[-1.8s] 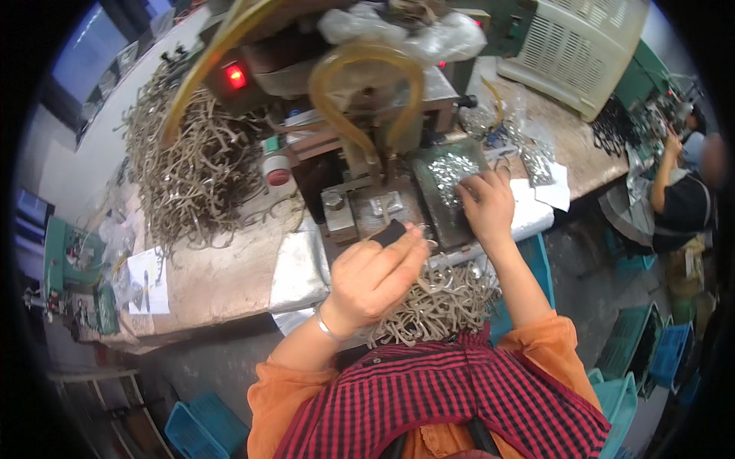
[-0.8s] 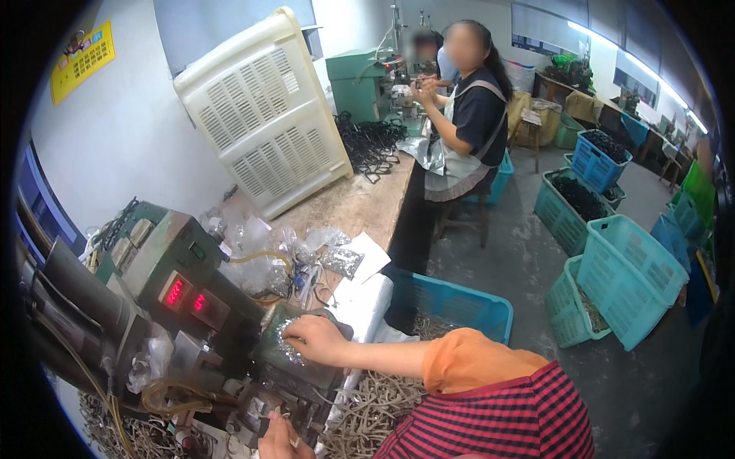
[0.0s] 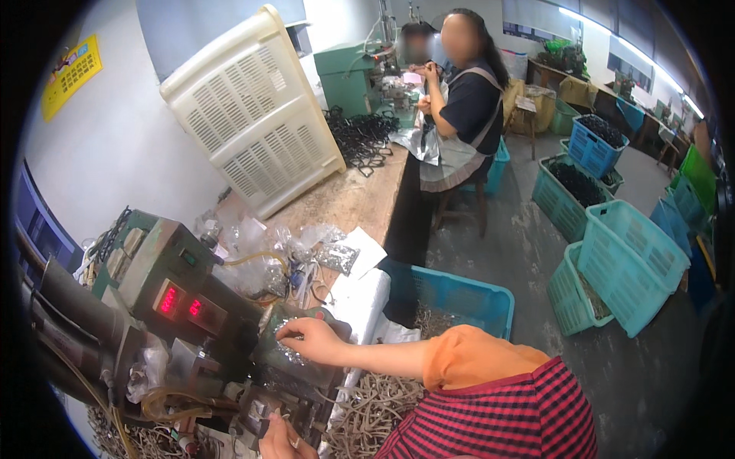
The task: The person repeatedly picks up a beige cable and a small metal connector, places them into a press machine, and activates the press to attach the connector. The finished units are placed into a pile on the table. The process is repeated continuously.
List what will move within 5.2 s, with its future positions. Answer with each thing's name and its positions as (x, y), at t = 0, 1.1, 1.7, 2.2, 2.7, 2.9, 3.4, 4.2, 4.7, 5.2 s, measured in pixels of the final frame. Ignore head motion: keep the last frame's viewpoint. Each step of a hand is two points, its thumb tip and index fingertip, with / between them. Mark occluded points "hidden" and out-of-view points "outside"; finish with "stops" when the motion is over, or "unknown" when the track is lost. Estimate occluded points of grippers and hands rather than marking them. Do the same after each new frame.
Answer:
beige plastic eyeglass frame: hidden hidden hidden hidden outside outside (305, 418) (302, 428) (281, 424) (281, 424)
left hand: (292, 417)/(283, 411) (301, 429)/(285, 415) (253, 439)/(237, 438) (236, 427)/(235, 431) outside/(219, 457) outside (285, 442)/(284, 439) (297, 444)/(289, 437) outside (252, 455)/outside
right hand: (284, 342)/(281, 336) (283, 344)/(280, 339) (304, 358)/(298, 354) (264, 391)/(253, 375) (254, 406)/(238, 377) (254, 405)/(239, 377) (296, 348)/(291, 340) (284, 336)/(282, 331) (292, 350)/(286, 346) (301, 353)/(295, 347)

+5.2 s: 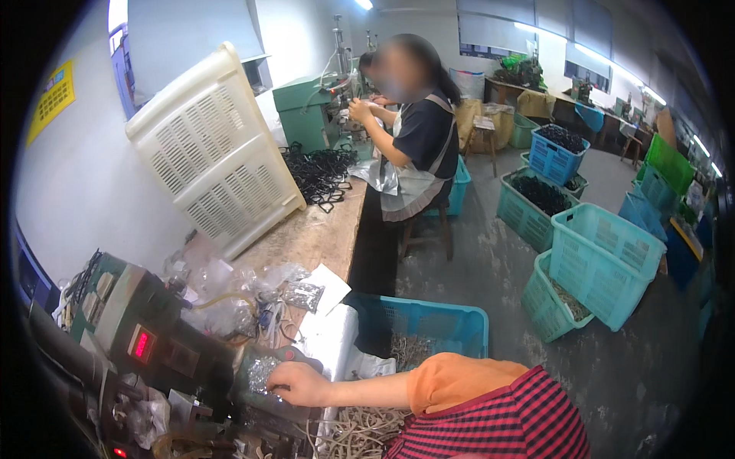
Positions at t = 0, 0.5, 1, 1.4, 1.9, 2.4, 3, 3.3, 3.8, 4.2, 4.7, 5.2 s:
beige plastic eyeglass frame: hidden hidden hidden outside outside outside outside outside outside outside outside (299, 433)
right hand: (278, 391)/(271, 386) (276, 391)/(271, 387) (279, 390)/(273, 385) (244, 418)/(237, 413) (242, 440)/(221, 417) (259, 437)/(231, 414) (287, 381)/(288, 376) (274, 380)/(273, 377) (272, 387)/(267, 384) (241, 443)/(218, 418) outside (286, 375)/(283, 369)

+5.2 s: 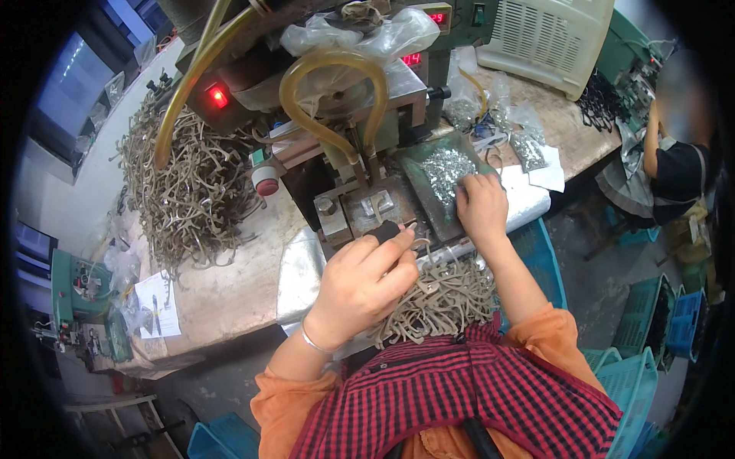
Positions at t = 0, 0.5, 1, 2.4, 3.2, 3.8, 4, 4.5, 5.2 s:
beige plastic eyeglass frame: (409, 239) (437, 228) (416, 238) hidden hidden hidden hidden hidden hidden
beige plastic eyeglass frame: hidden hidden hidden (231, 301) (243, 277) (248, 267) (270, 240) (286, 189) (399, 241)
left hand: (402, 260)/(407, 258) (408, 263)/(407, 257) (189, 205)/(176, 216) (389, 263)/(394, 258) (233, 295)/(226, 284) (255, 250)/(250, 254) (267, 225)/(264, 229) (262, 203)/(256, 197) (387, 249)/(394, 247)
right hand: (459, 187)/(464, 180) (449, 173)/(445, 167) (437, 171)/(437, 159) (452, 182)/(454, 169) (457, 164)/(456, 157) (471, 185)/(470, 176) (408, 182)/(404, 162) (386, 197)/(397, 154) (435, 186)/(437, 179)

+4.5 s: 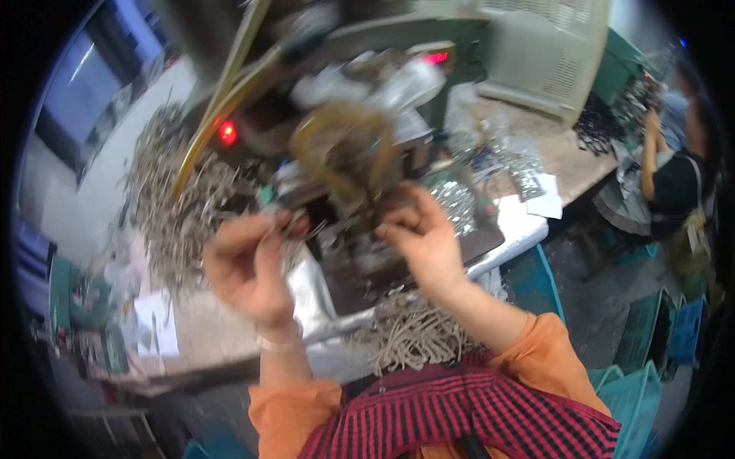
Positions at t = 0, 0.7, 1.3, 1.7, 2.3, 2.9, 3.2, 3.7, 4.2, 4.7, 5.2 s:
beige plastic eyeglass frame: (285, 227) (405, 275) (407, 281) (405, 279) (403, 281) (413, 283) (406, 274) (407, 276) (393, 279) (393, 279) hidden
beige plastic eyeglass frame: hidden hidden hidden hidden hidden hidden hidden hidden hidden (267, 266) (279, 247)
left hand: (262, 240)/(256, 234) (380, 281)/(387, 280) (382, 282)/(393, 279) (383, 282)/(387, 281) (383, 280)/(390, 279) (401, 281)/(409, 271) (382, 281)/(389, 276) (391, 306)/(395, 283) (243, 288)/(237, 292) (259, 264)/(252, 256) (273, 254)/(260, 249)
right hand: (379, 231)/(388, 190) (426, 218)/(428, 210) (427, 221)/(424, 211) (434, 213)/(434, 207) (474, 204)/(472, 197) (413, 216)/(413, 209) (449, 202)/(448, 194) (455, 205)/(455, 199) (430, 222)/(430, 217) (384, 220)/(386, 190) (376, 244)/(377, 200)

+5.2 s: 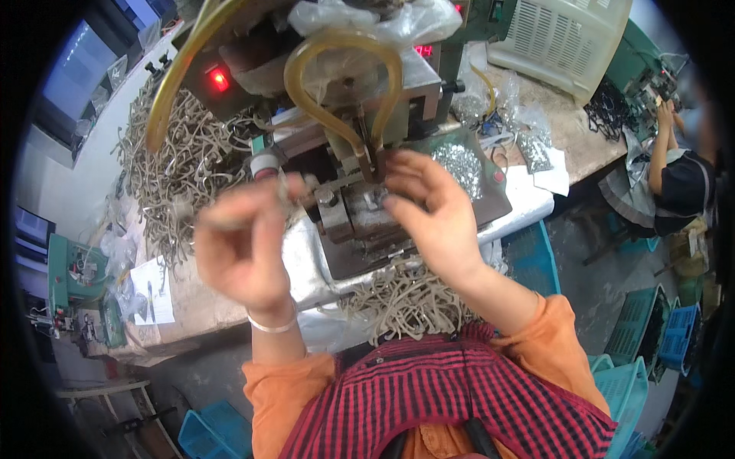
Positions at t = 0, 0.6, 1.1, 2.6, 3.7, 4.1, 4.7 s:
beige plastic eyeglass frame: (279, 197) (417, 236) (411, 242) hidden hidden hidden hidden
beige plastic eyeglass frame: hidden hidden hidden (249, 205) (402, 245) stops
left hand: (272, 205)/(256, 198) (392, 253)/(413, 244) (342, 258)/(351, 245) (277, 184)/(266, 175) (372, 298)/(383, 294) (263, 224)/(272, 214) (261, 218)/(258, 215)
right hand: (387, 202)/(392, 155) (457, 175)/(461, 173) (459, 162)/(461, 157) (384, 199)/(395, 151) (463, 180)/(461, 172) (446, 183)/(443, 176) (391, 186)/(398, 159)

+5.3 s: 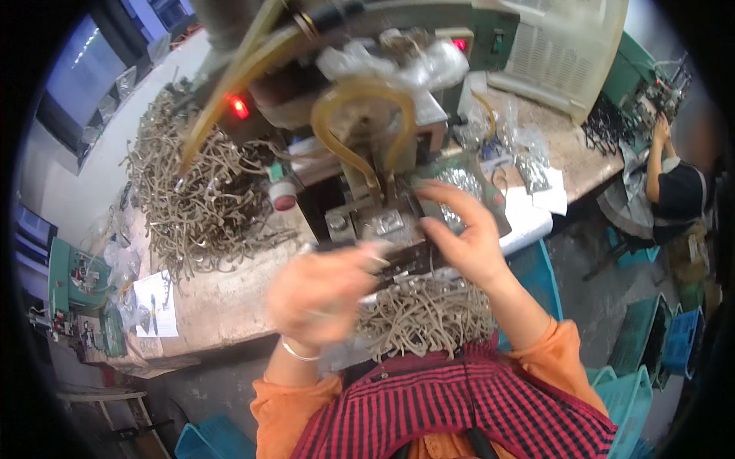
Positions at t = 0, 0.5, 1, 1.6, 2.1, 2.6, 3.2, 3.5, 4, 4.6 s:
beige plastic eyeglass frame: (358, 278) (422, 262) (414, 263) hidden hidden hidden hidden hidden hidden hidden
beige plastic eyeglass frame: hidden hidden hidden (269, 220) (364, 295) (420, 255) (414, 260) (414, 260) (414, 260) hidden
beige plastic eyeglass frame: hidden hidden hidden hidden hidden hidden hidden (284, 242) (272, 247) (384, 280)
left hand: (355, 271)/(361, 270) (406, 275)/(419, 272) (416, 288)/(421, 282) (270, 225)/(270, 222) (360, 287)/(357, 280) (413, 270)/(424, 262) (254, 229)/(252, 228) (277, 215)/(272, 219) (263, 243)/(262, 243) (368, 284)/(375, 288)
right hand: (425, 228)/(424, 194) (471, 200)/(474, 195) (474, 220)/(475, 215) (493, 196)/(492, 189) (475, 192)/(476, 183) (455, 198)/(455, 188) (451, 201)/(449, 193) (473, 212)/(472, 205) (400, 210)/(409, 174) (448, 222)/(451, 198)

